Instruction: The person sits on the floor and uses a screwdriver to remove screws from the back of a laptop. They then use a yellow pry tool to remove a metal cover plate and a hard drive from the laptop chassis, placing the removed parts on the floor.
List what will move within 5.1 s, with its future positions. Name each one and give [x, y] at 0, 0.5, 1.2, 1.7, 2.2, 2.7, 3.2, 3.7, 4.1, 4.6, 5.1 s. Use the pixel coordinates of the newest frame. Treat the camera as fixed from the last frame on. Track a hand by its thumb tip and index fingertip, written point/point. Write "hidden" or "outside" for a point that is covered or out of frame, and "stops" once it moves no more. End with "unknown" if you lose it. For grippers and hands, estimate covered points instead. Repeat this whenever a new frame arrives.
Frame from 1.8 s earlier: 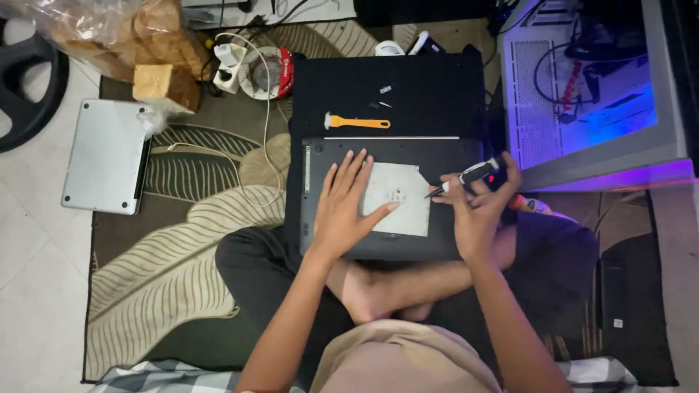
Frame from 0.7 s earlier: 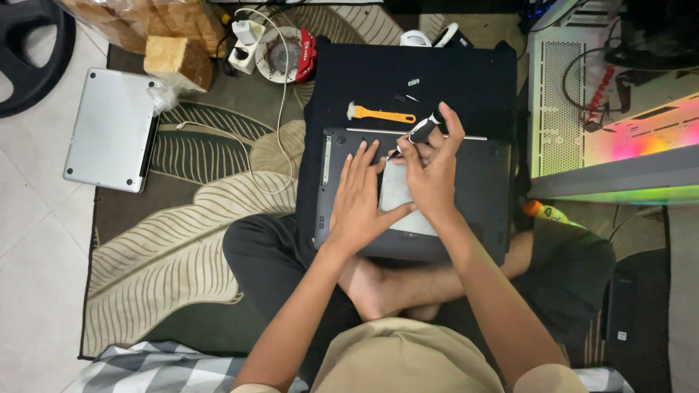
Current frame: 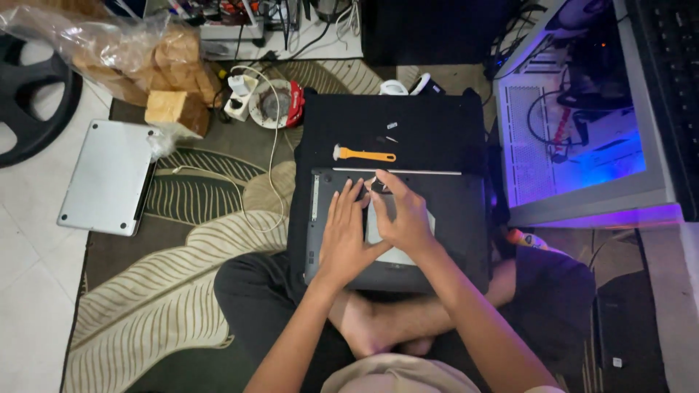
black and white screwdriver: [377, 184] [379, 184] [382, 180] [381, 178] [387, 175] [384, 177] [381, 177] [408, 162] [399, 162] [383, 174] [386, 173]
right hand: [372, 195]/[379, 170] [375, 191]/[384, 163] [373, 190]/[388, 161] [374, 188]/[391, 159] [378, 186]/[400, 153] [374, 188]/[396, 156] [366, 189]/[391, 155] [389, 173]/[431, 138] [383, 176]/[420, 138] [366, 188]/[394, 152] [368, 186]/[406, 148]

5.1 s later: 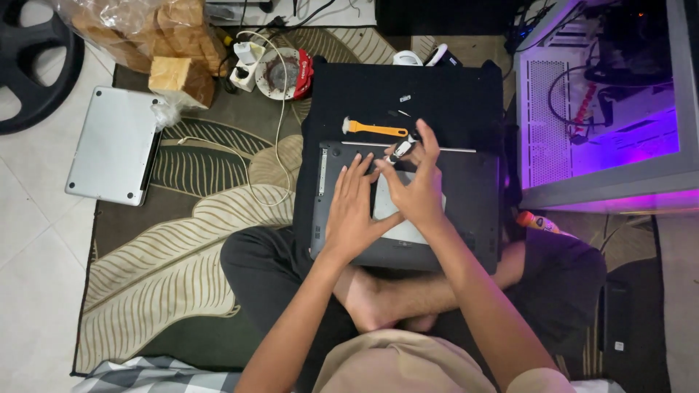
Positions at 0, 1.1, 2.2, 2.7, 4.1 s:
black and white screwdriver: [402, 148] [422, 139] [425, 137] [425, 139] [435, 135]
left hand: [406, 215]/[380, 175] [412, 215]/[380, 173] [382, 173]/[379, 171] [383, 175]/[381, 171] [390, 166]/[383, 171]
right hand: [381, 162]/[425, 122] [405, 146]/[449, 113] [407, 143]/[451, 112] [410, 144]/[451, 113] [422, 137]/[465, 112]

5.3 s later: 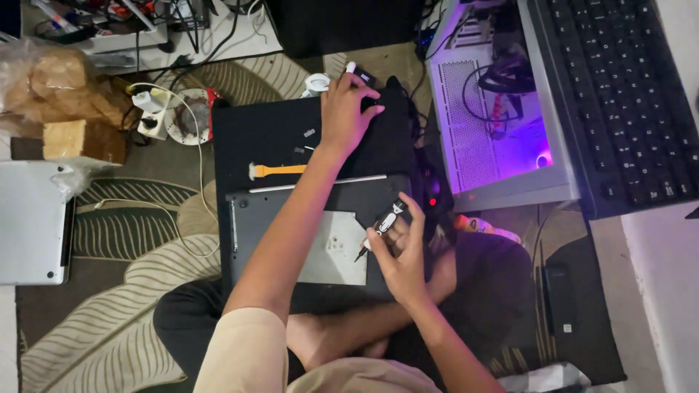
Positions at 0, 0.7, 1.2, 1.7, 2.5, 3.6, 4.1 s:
black and white screwdriver: [386, 223] [385, 225] [380, 229] [400, 221] [329, 158] [329, 171] [329, 171]
yellow brush-like pry tool: [280, 170] [280, 170] [280, 170] [280, 170] [280, 170] [362, 286] [328, 325]
silver metal cover plate: [333, 249] [333, 246] [332, 247] [322, 254] [286, 377] [328, 301] [332, 283]
tiny screw: [382, 103] hidden hidden hidden [362, 113] hidden hidden
left hand: [381, 108]/[377, 101] [330, 273]/[322, 217] [327, 274]/[311, 222] [306, 260]/[304, 236] [235, 353]/[285, 319] [257, 307]/[307, 255] [251, 289]/[308, 241]
right hand: [370, 232]/[402, 193] [371, 231]/[398, 192] [367, 234]/[394, 196] [396, 220]/[421, 192] [314, 166]/[311, 148] [370, 288]/[365, 290] [325, 330]/[320, 326]

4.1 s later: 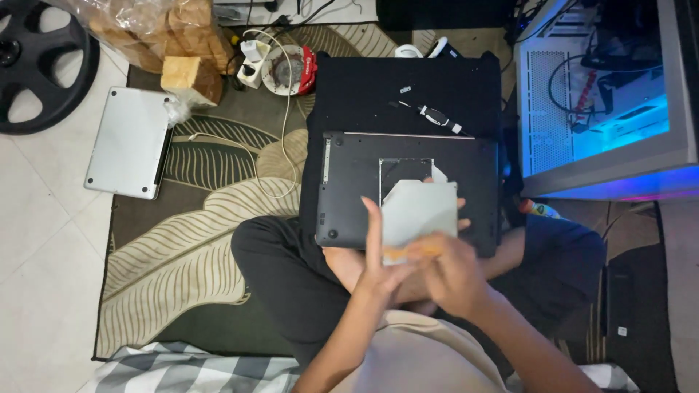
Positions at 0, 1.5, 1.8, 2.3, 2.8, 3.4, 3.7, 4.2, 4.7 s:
yellow brush-like pry tool: [417, 251] [469, 190] [478, 182] [446, 233] [404, 247] [430, 210] [444, 197] [440, 242] [429, 235]
silver metal cover plate: [419, 221] [418, 233] [410, 230] [397, 226] [392, 229] [398, 236] [393, 236] [381, 225] [396, 236]
left hand: [365, 198]/[413, 172] [378, 213]/[424, 192] [363, 208]/[413, 189] [396, 215]/[409, 197] [382, 211]/[402, 193] [373, 211]/[401, 194] [371, 214]/[403, 197] [382, 218]/[410, 197] [384, 228]/[407, 201]
right hand: [417, 253]/[410, 250] [482, 191]/[481, 196] [490, 189]/[497, 180] [471, 232]/[469, 230] [421, 252]/[416, 251] [452, 210]/[447, 210] [459, 196]/[457, 199] [453, 242]/[450, 239] [445, 239]/[440, 235]

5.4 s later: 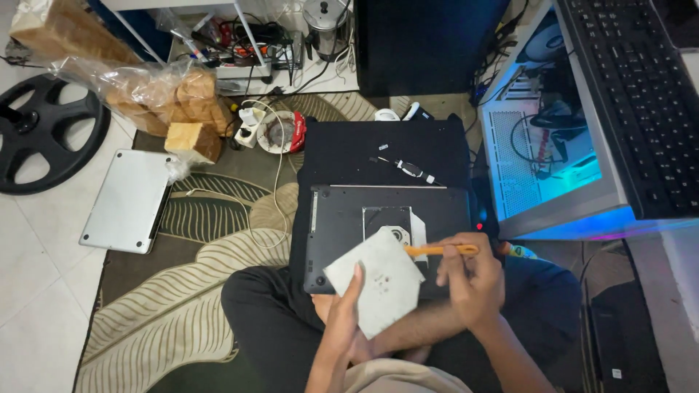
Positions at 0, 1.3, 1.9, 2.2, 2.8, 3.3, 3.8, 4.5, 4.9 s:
yellow brush-like pry tool: [439, 250] [446, 260] [461, 268] [460, 250] [347, 232] [353, 209] stops
silver metal cover plate: [376, 282] [392, 284] [386, 272] [381, 284] [330, 311] [334, 282] [451, 282] [464, 147] [386, 214]
left hand: [359, 267]/[373, 255] [358, 274]/[374, 264] [353, 266]/[370, 253] [355, 268]/[367, 257] [327, 303]/[325, 285] [338, 295]/[339, 288] [443, 321]/[460, 288] [350, 220]/[347, 209] [344, 220]/[353, 220]
right hand: [450, 249]/[447, 246] [455, 261]/[450, 265] [477, 264]/[477, 267] [471, 244]/[471, 246] [350, 220]/[356, 219] [374, 233]/[377, 242] [476, 278]/[467, 260] [493, 134]/[501, 127] [402, 198]/[407, 186]

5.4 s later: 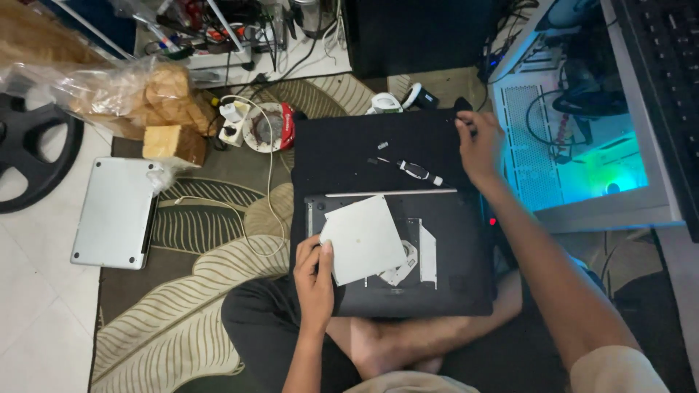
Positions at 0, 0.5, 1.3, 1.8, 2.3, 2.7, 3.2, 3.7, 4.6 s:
silver metal cover plate: [363, 239] [362, 235] [400, 176] [438, 137] [441, 137] [442, 146] stops
tiny screw: hidden [451, 117] hidden hidden hidden hidden hidden hidden [423, 126]
left hand: [328, 247]/[342, 246] [326, 245]/[337, 258] [365, 183]/[371, 204] [416, 131]/[409, 117] [425, 138]/[420, 120] [423, 145]/[412, 131] [426, 160]/[409, 131] [329, 216]/[332, 211] [330, 230]/[333, 237]
right hand: [459, 121]/[458, 114] [450, 117]/[453, 122] [459, 230]/[456, 232] [457, 236]/[454, 238] [456, 238]/[456, 240] [456, 239]/[454, 239] [453, 237]/[454, 239] [461, 221]/[458, 223] [422, 128]/[426, 128]

